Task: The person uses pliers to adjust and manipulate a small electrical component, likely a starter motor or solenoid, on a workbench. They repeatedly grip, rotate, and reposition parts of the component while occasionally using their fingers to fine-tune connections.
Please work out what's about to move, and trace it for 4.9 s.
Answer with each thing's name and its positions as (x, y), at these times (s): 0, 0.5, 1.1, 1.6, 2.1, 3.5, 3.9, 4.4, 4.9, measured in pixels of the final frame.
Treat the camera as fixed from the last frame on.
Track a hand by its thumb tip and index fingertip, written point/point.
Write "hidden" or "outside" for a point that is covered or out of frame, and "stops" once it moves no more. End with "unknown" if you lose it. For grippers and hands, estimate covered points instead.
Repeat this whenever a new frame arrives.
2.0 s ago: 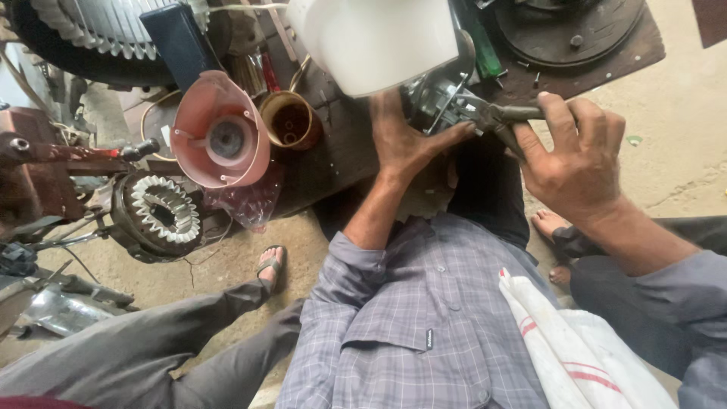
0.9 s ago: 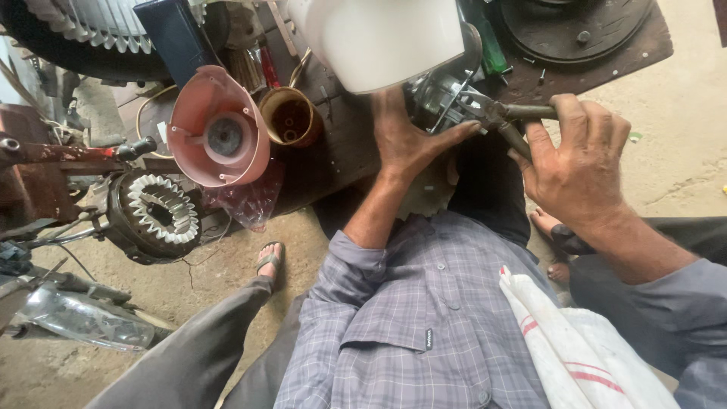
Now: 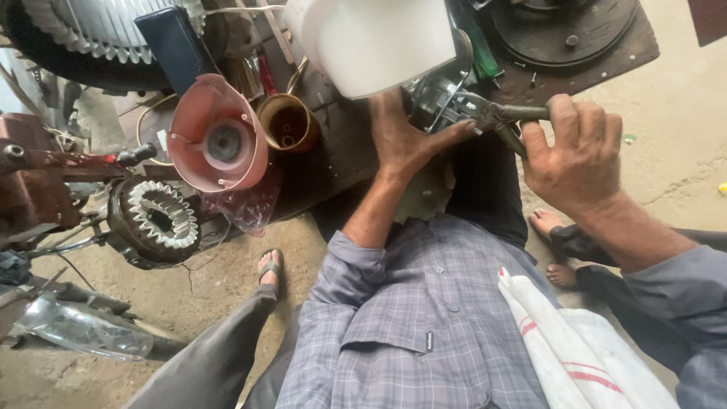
dark-handled metal pliers: (500, 118) (498, 117) (583, 58) (551, 33) (557, 44) (551, 34) (516, 144) (461, 159) (468, 166)
small electric motor with yellow wires: (441, 100) (440, 100) (435, 103) (431, 106) (429, 115) (424, 108) stops
left hand: (469, 126)/(411, 71) (467, 127)/(405, 69) (454, 133)/(393, 70) (462, 144)/(368, 91) (459, 138)/(384, 90) (426, 142)/(372, 98) (429, 141)/(381, 101) (424, 147)/(379, 99) (423, 147)/(380, 102)
right hand: (530, 134)/(544, 131) (510, 152)/(537, 136) (566, 110)/(585, 98) (550, 80)/(586, 60) (436, 151)/(457, 100) (565, 80)/(588, 66) (512, 176)/(510, 169) (471, 194)/(484, 164) (485, 193)/(484, 196)

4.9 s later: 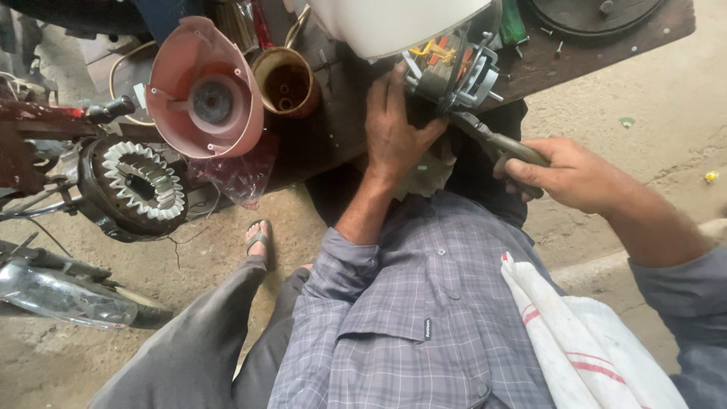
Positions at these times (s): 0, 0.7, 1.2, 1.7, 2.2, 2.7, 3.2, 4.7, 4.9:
right hand: (507, 172)/(503, 175) (496, 174)/(507, 141) (504, 174)/(497, 161) (504, 166)/(517, 133) (499, 184)/(507, 165) (496, 178)/(499, 147) (503, 173)/(505, 169) (505, 170)/(492, 167) (497, 181)/(502, 156)

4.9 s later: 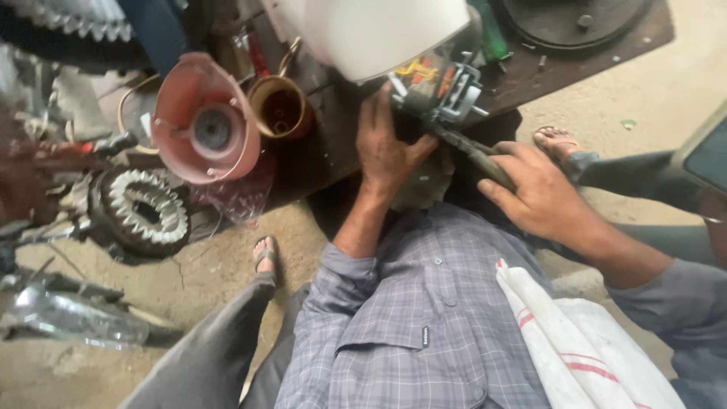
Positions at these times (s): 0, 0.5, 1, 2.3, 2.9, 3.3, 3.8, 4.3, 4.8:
right hand: (485, 190)/(488, 166) (486, 188)/(489, 167) (486, 193)/(484, 164) (489, 188)/(486, 173) (485, 184)/(481, 177) (486, 197)/(495, 188) (481, 190)/(482, 159) (487, 187)/(497, 177) (482, 185)/(483, 158)

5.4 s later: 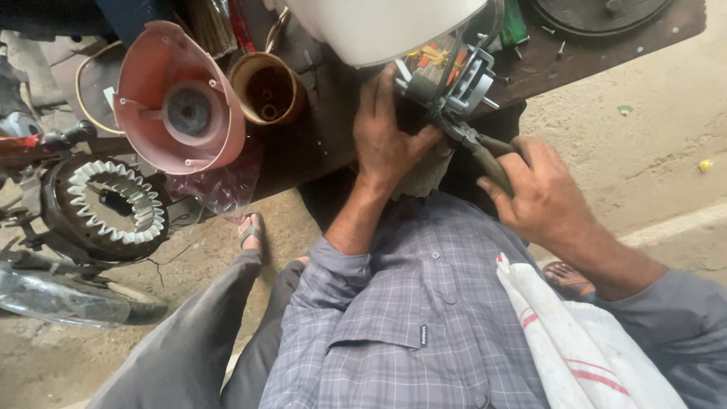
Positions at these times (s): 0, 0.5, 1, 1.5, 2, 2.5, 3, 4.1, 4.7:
dark-handled metal pliers: (482, 148) (474, 141) (497, 155) outside (608, 1) stops
small electric motor with yellow wires: (445, 77) (445, 80) (438, 82) (443, 70) (448, 75) (446, 75) (445, 73) (458, 83) (471, 81)
left hand: (437, 120)/(391, 64) (434, 124)/(390, 67) (433, 125)/(388, 72) (426, 109)/(380, 54) (441, 126)/(398, 64) (443, 129)/(396, 68) (439, 131)/(388, 70) (414, 122)/(390, 79) (446, 99)/(437, 48)
right hand: (484, 185)/(497, 160) (484, 186)/(496, 166) (512, 189)/(511, 173) (576, 34)/(602, 14) (493, 98)/(494, 97) (494, 88)/(498, 117) (504, 80)/(492, 114) (454, 129)/(502, 75) (463, 128)/(522, 79)

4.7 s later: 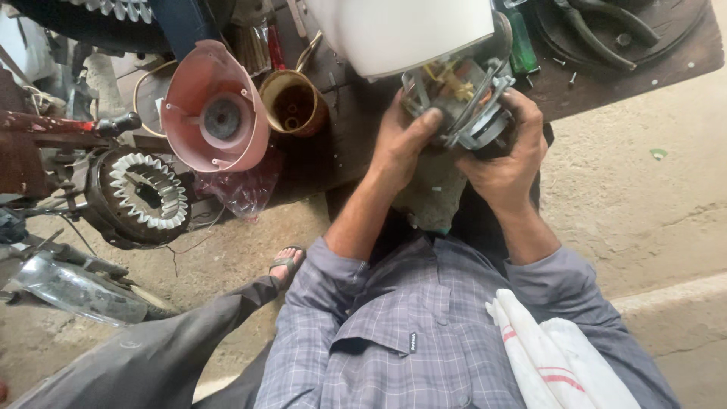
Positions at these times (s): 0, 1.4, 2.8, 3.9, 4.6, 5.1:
dark-handled metal pliers: (591, 18) (591, 18) (578, 25) (492, 202) stops
small electric motor with yellow wires: (459, 100) (451, 101) (448, 100) (443, 110) stops
left hand: (434, 113)/(433, 72) (429, 88)/(438, 72) (433, 93)/(432, 77) (419, 106)/(428, 79) (435, 114)/(436, 84) (425, 114)/(426, 91)
right hand: (453, 143)/(503, 98) (450, 132)/(486, 101) (587, 67)/(614, 67) (521, 229)/(489, 225) (503, 241)/(506, 213) (502, 251)/(499, 229)

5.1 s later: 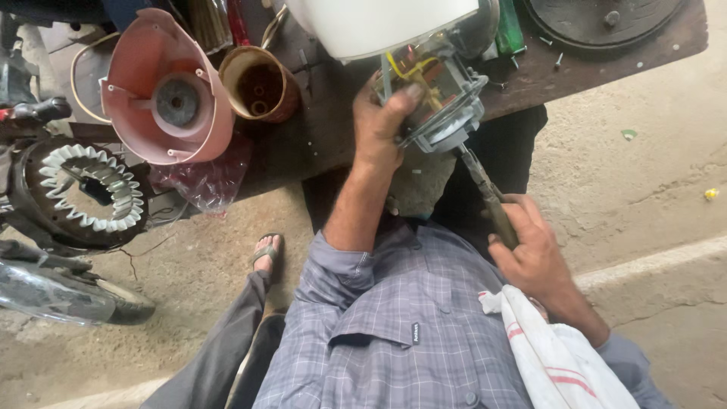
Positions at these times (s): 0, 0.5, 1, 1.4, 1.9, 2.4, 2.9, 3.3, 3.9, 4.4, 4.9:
dark-handled metal pliers: (487, 191) (489, 196) (487, 194) (486, 196) (486, 193) (478, 198) (476, 212) (488, 187) (472, 193) (467, 201) (466, 198)
small electric motor with yellow wires: (434, 95) (439, 100) (441, 101) (440, 100) (443, 102) (437, 99) (431, 111) (414, 107) (416, 104) (422, 107) (422, 110)
left hand: (414, 94)/(414, 68) (421, 99)/(419, 65) (428, 107)/(422, 73) (427, 105)/(419, 74) (432, 107)/(421, 75) (418, 103)/(419, 69) (420, 110)/(420, 87) (399, 98)/(404, 79) (401, 101)/(401, 79) (412, 109)/(403, 84) (411, 111)/(404, 85)
right hand: (493, 238)/(490, 215) (499, 245)/(488, 221) (497, 245)/(484, 218) (487, 233)/(485, 210) (487, 227)/(490, 203) (487, 247)/(476, 227) (490, 248)/(478, 228) (486, 221)/(492, 204) (475, 236)/(473, 215) (484, 248)/(468, 232) (482, 238)/(470, 225)

